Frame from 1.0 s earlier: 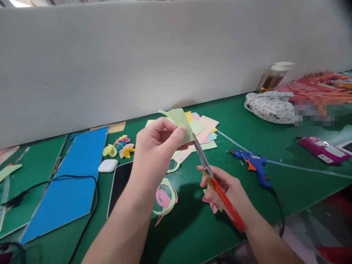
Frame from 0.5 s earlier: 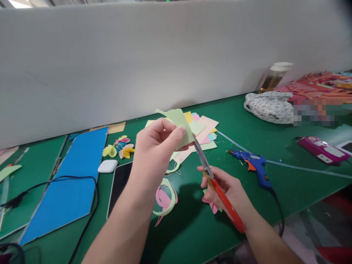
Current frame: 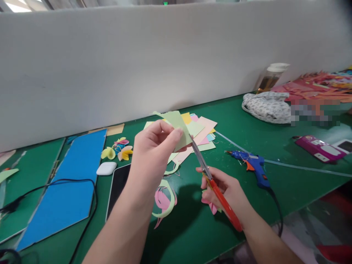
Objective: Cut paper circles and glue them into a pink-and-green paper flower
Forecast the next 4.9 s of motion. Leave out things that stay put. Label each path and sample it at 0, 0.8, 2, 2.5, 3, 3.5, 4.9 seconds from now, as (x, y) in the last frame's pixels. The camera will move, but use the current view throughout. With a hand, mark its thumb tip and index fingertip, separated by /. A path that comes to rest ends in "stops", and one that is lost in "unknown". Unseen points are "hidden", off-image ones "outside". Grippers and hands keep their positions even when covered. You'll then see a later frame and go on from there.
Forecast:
light green paper piece: (178, 128) (182, 129) (182, 131) (186, 133) (188, 134) (188, 134) (190, 138)
left hand: (184, 128)/(176, 139) (188, 131)/(179, 141) (188, 131)/(179, 142) (190, 133)/(181, 142) (193, 134)/(186, 142) (192, 133)/(185, 141) (193, 133)/(188, 141)
right hand: (198, 193)/(195, 172) (199, 204)/(195, 171) (198, 195)/(195, 172) (200, 186)/(195, 169) (198, 197)/(196, 169) stops

